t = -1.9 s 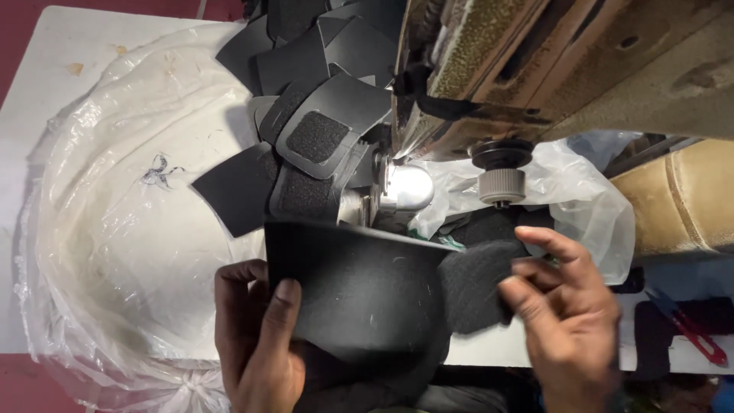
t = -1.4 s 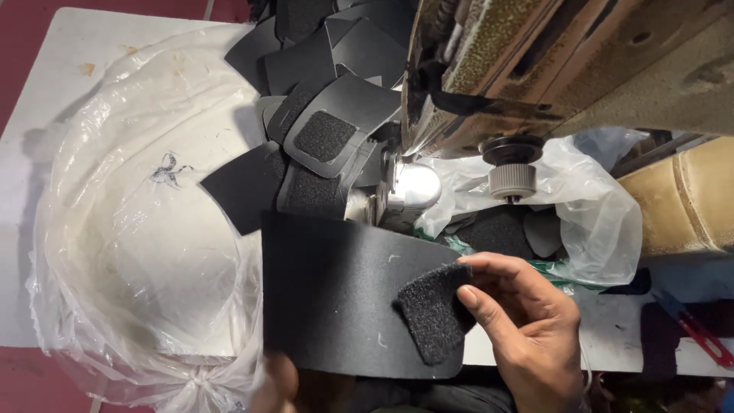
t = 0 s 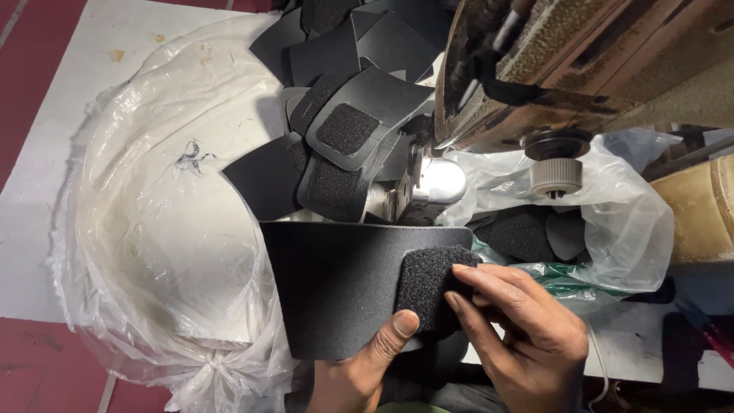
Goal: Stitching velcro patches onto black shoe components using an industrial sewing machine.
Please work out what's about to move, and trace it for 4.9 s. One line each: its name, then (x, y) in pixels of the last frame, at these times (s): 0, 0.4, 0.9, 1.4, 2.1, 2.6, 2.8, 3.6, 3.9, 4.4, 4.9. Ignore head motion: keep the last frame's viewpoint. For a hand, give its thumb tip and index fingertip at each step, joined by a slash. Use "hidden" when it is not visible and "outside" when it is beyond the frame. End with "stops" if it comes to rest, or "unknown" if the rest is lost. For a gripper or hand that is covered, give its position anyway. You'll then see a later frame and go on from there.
black shoe panel: (365, 289) (359, 280) (375, 284) (378, 266) (369, 264) (361, 201) (366, 179) (379, 143) (382, 134) (371, 118) (342, 165)
black velcro patch: (436, 289) (415, 289) (427, 299) (424, 286) (417, 298) (389, 242) (385, 226) (376, 190) (377, 178) (370, 156) (384, 190)
left hand: (408, 318)/(406, 307) (383, 306)/(371, 277) (388, 312)/(383, 290) (405, 345)/(333, 278) (391, 315)/(392, 295) (374, 251)/(374, 225) (371, 221)/(377, 196) (363, 183)/(380, 160) (369, 170)/(382, 147) (363, 150)/(376, 133) (366, 198)/(361, 174)
right hand: (450, 308)/(457, 271) (493, 276)/(500, 236) (446, 279)/(437, 243) (446, 265)/(441, 238) (444, 283)/(436, 262) (429, 242)/(431, 210) (431, 229)/(429, 208) (410, 243)/(415, 205) (408, 229)/(409, 205) (436, 214)/(416, 185) (450, 227)/(454, 185)

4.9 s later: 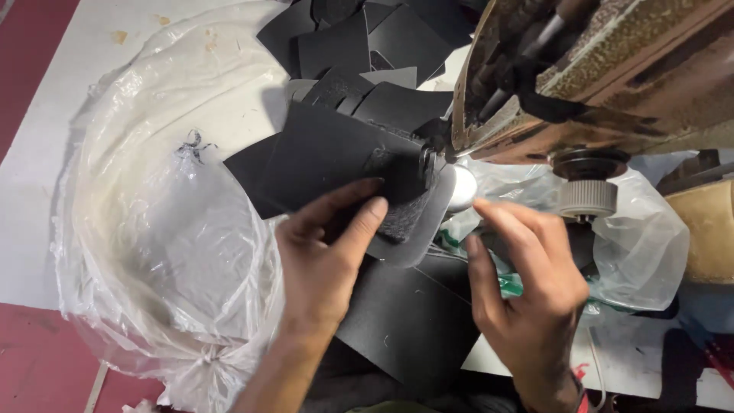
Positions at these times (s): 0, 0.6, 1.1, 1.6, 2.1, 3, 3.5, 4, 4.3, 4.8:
black shoe panel: (356, 172) (356, 187) (349, 181) (351, 197) (383, 247) (374, 237) (379, 219) (423, 212) (441, 209) (448, 195)
black velcro patch: (399, 201) (400, 190) (393, 177) (387, 168) (392, 199) (392, 192) (382, 173) (380, 184) (386, 189) (391, 180)
left hand: (379, 209)/(375, 183) (389, 212)/(383, 186) (386, 200)/(377, 173) (391, 223)/(379, 183) (500, 365)/(446, 296) (376, 200)/(402, 154) (378, 177)/(395, 136) (386, 220)/(378, 180) (390, 233)/(385, 191) (388, 199)/(398, 148)
right hand: (468, 244)/(476, 203) (446, 314)/(460, 270) unknown

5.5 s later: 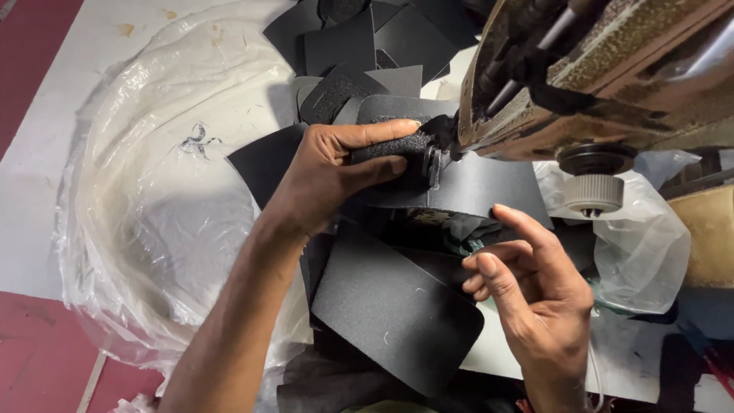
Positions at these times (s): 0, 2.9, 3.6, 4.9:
black shoe panel: (447, 170) (384, 127) stops
black velcro patch: (392, 155) (363, 136) stops
black shoe panel: (393, 310) (393, 310) (401, 316) (402, 274)
black velcro patch: hidden hidden (529, 238) (451, 278)
left hand: (404, 166)/(410, 123) (337, 141)/(300, 102) (373, 324)/(326, 296) (358, 281)/(369, 259)
right hand: (483, 264)/(499, 211) (627, 305)/(644, 286) (525, 261)/(524, 246) (480, 294)/(476, 247)

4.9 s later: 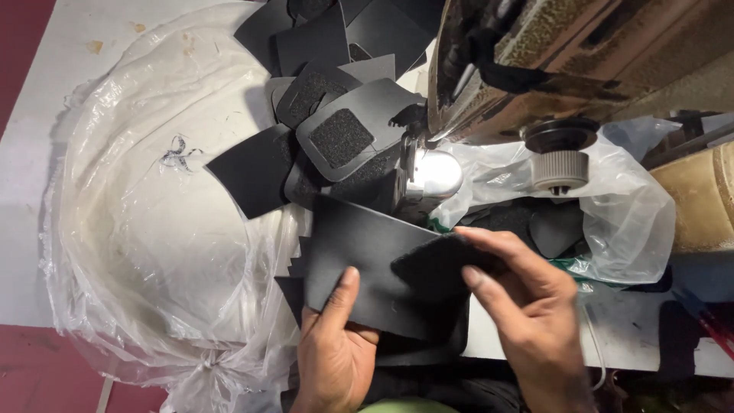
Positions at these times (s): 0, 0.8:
black velcro patch: (436, 270) (428, 283)
left hand: (346, 281)/(357, 257) (363, 288)/(352, 255)
right hand: (466, 283)/(458, 236) (454, 281)/(449, 249)

